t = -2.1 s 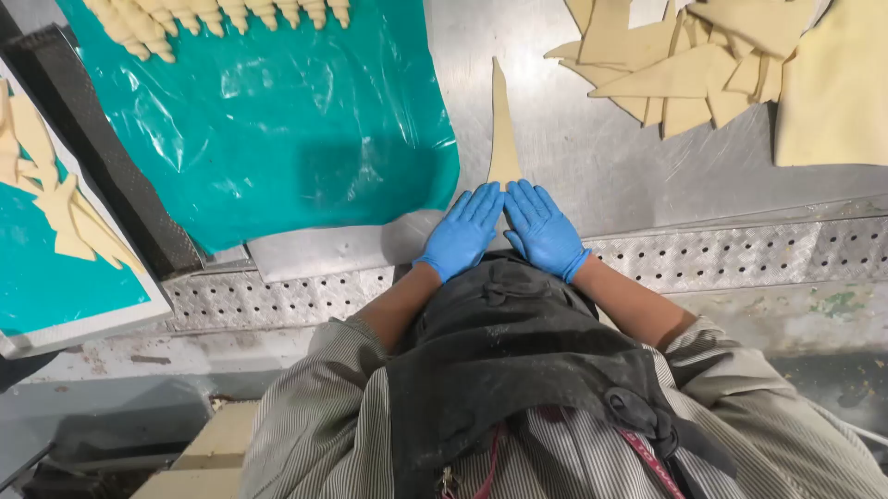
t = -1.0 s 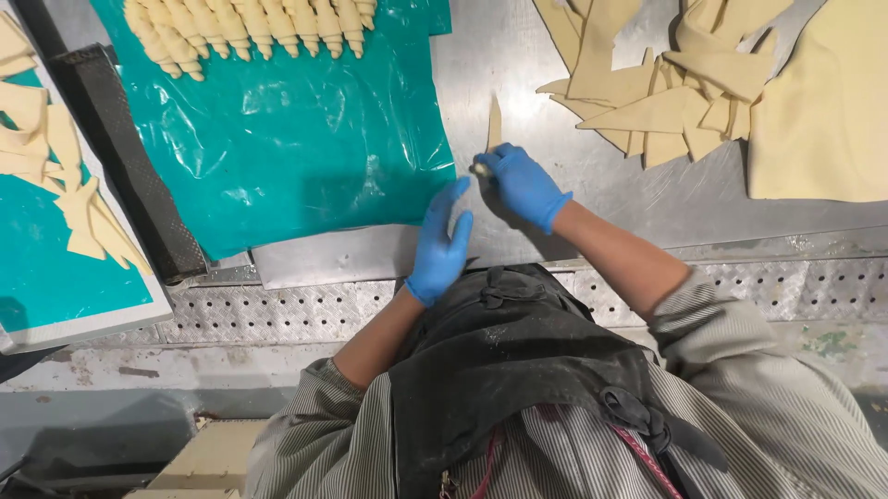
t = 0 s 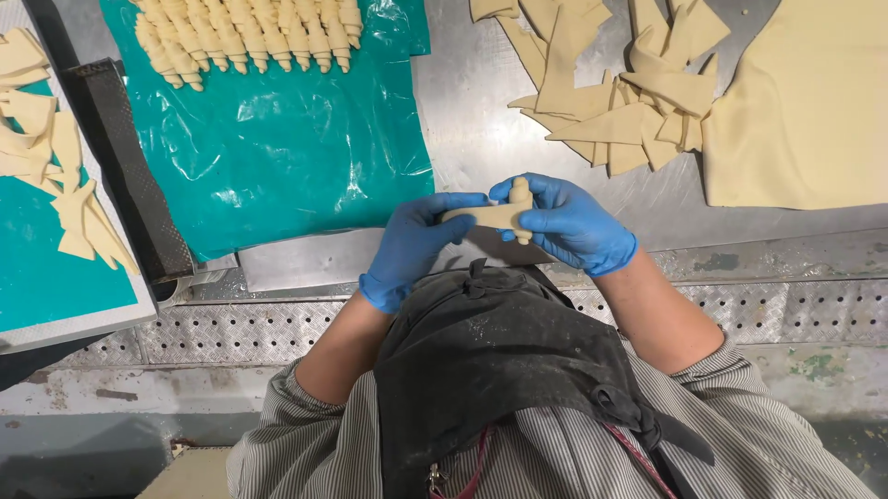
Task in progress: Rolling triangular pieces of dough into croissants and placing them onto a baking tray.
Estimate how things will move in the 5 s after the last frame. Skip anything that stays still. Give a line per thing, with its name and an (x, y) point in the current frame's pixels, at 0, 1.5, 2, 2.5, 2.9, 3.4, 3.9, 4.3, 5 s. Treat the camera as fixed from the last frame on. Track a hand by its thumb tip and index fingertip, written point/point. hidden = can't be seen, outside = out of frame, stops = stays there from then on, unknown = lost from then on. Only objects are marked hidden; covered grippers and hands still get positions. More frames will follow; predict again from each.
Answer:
dough triangle for a croissant: (511, 213) (434, 199) (333, 134) (252, 50) (223, 63) stops
dough triangle for a croissant: (561, 69) (561, 69) (561, 69) (561, 69) (561, 69) (570, 53) (481, 165) (489, 179) (479, 129)
left hand: (469, 223)/(481, 201) (401, 198)/(409, 187) (342, 152)/(336, 125) (286, 59)/(219, 30) (308, 76)/(214, 39) (474, 147)/(453, 105) (493, 191)/(502, 185) (485, 225)/(478, 200) (512, 257)/(523, 209)
right hand: (519, 225)/(497, 196) (447, 198)/(429, 174) (349, 145)/(341, 125) (471, 130)/(472, 111) (629, 71)/(647, 45) (561, 91)/(576, 101) (502, 148)/(486, 168) (500, 183)/(489, 181) (496, 88)/(494, 67)

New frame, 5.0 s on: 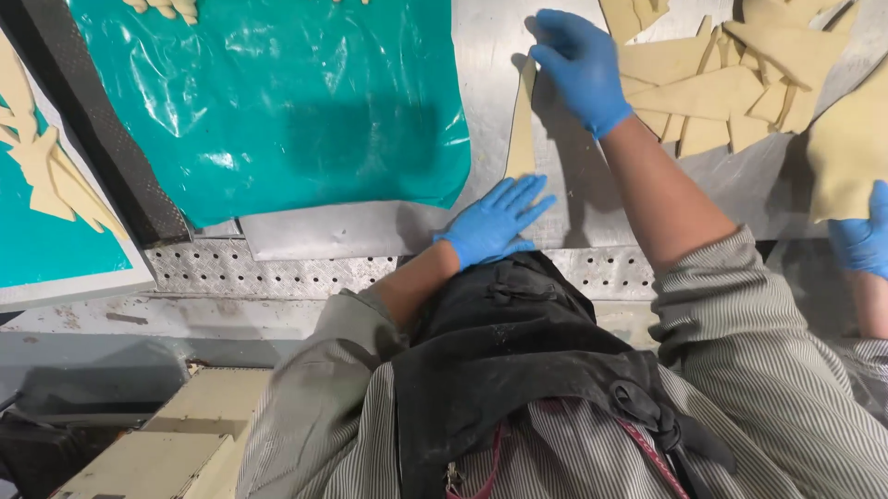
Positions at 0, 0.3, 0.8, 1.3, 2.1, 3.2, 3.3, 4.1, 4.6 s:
dough triangle for a croissant: (522, 136) (525, 150) (521, 146) (524, 133) (507, 217) (559, 326) (563, 328) (478, 277) (254, 192)
left hand: (532, 248)/(552, 197) (506, 216)/(509, 188) (502, 231)/(514, 192) (508, 204)/(508, 159) (485, 191)/(491, 160) (473, 244)/(491, 215) (470, 244)/(485, 221) (443, 212)/(454, 187) (353, 151)/(337, 116)
right hand: (538, 49)/(539, 19) (525, 218)/(525, 191) (514, 232)/(521, 191) (510, 204)/(517, 161) (535, 175)/(508, 153) (566, 263)/(538, 218) (574, 261)/(547, 208) (506, 224)/(483, 182) (362, 176)/(346, 143)

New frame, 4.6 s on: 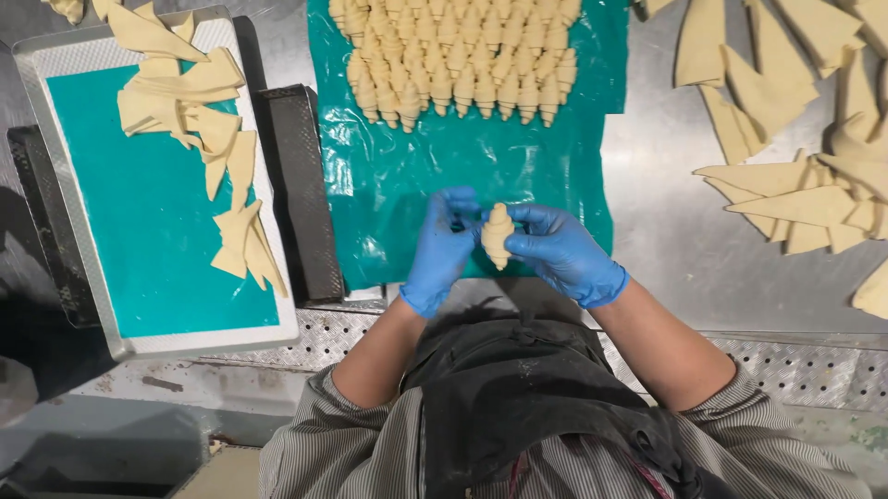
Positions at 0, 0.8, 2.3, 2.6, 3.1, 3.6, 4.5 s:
dough triangle for a croissant: (497, 236) (460, 111) hidden hidden (366, 122) stops
dough triangle for a croissant: (760, 177) (760, 177) (714, 246) (635, 311) (628, 317) (606, 305) (610, 270)
left hand: (487, 222)/(477, 195) (455, 132)/(456, 86) (561, 296)/(548, 262) (634, 286)/(621, 248) (607, 303)/(617, 290) (596, 292)/(600, 280) (598, 328)/(611, 286)
right hand: (511, 240)/(494, 215) (461, 127)/(470, 110) (708, 218)/(709, 194) (639, 262)/(630, 239) (625, 247)/(585, 264) (616, 247)/(590, 268) (589, 228)/(572, 230)

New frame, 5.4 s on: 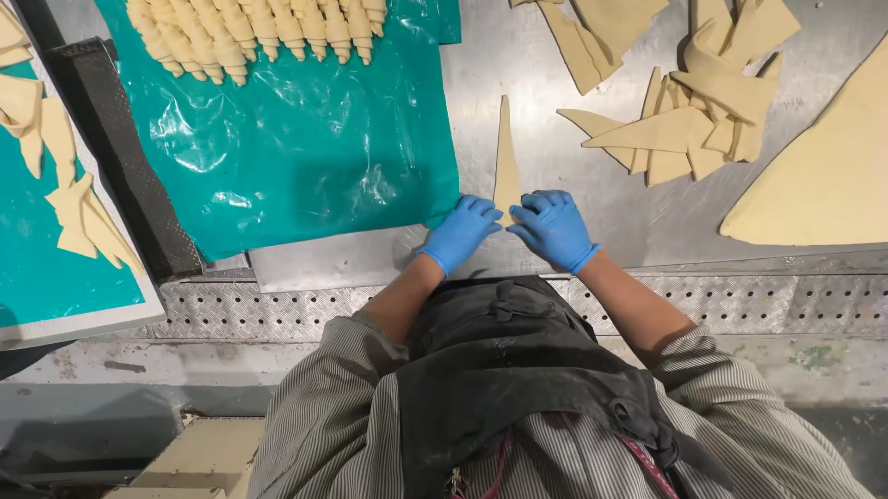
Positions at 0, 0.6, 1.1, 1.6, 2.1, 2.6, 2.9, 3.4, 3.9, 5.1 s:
dough triangle for a croissant: (506, 173) (503, 157) (501, 157) (487, 175) (515, 219) (540, 233) (532, 235) (491, 214) (361, 101) hidden
left hand: (496, 231)/(498, 215) (501, 232)/(499, 191) (494, 225)/(485, 183) (463, 196)/(444, 160) (470, 225)/(478, 205) (459, 233)/(470, 212) (465, 233)/(474, 211) (449, 217)/(461, 198) (310, 89)/(269, 53) (339, 147)/(317, 114)
right hand: (513, 234)/(512, 212) (507, 235)/(509, 197) (499, 232)/(491, 197) (488, 178)/(479, 159) (529, 223)/(507, 195) (551, 242)/(525, 203) (541, 242)/(513, 204) (507, 220)/(484, 190) (372, 111)/(364, 88) (659, 20)/outside

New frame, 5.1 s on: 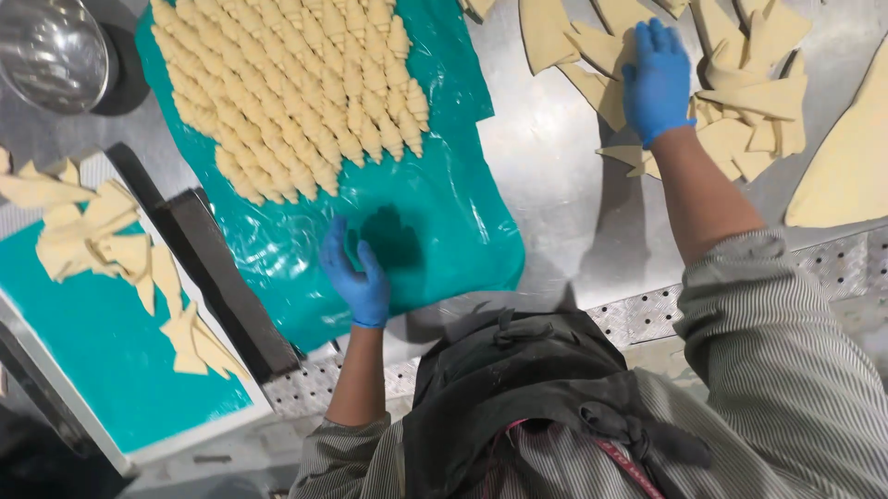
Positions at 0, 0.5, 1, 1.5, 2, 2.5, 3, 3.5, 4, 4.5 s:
dough triangle for a croissant: hidden (555, 131) (535, 247) (589, 223) (616, 218) (547, 238) (527, 239) (521, 236) (521, 230) (515, 239)
curved dough triangle: hidden hidden hidden (519, 260) (456, 136) stops
left hand: (365, 242)/(343, 221) (476, 253)/(462, 227) (521, 261)/(523, 250) (504, 236)/(506, 225) (548, 184)/(607, 211) (522, 254)/(534, 250) (558, 304)/(559, 270) (550, 308)/(551, 265) (543, 314)/(540, 271) (523, 319)/(523, 288)
right hand: (635, 71)/(645, 34) (551, 129)/(568, 123) (534, 276)/(531, 242) (623, 222)/(598, 214) (616, 242)/(614, 219) (545, 214)/(523, 219) (522, 228)/(507, 224) (508, 216)/(498, 220) (531, 218)/(528, 203) (538, 318)/(528, 288)

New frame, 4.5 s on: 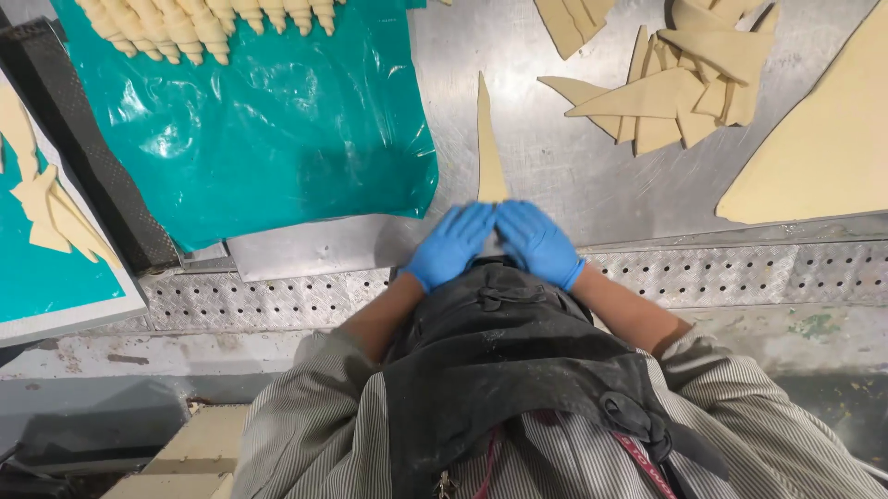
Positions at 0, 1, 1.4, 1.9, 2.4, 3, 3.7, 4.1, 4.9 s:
dough triangle for a croissant: (488, 159) (489, 132) (490, 169) (520, 213) (527, 222) (524, 215) (447, 186) (369, 138) (346, 0)
left hand: (483, 249)/(489, 215) (471, 220)/(462, 180) (475, 180)/(465, 149) (466, 223)/(475, 201) (470, 229)/(479, 205) (471, 223)/(482, 201) (415, 190)/(427, 168) (368, 137)/(372, 114) (344, 49)/outside
right hand: (499, 247)/(494, 214) (489, 193)/(480, 162) (503, 167)/(481, 150) (535, 220)/(504, 191) (536, 243)/(506, 201) (536, 230)/(508, 190) (460, 189)/(439, 163) (364, 137)/(350, 119) (350, 47)/(349, 30)

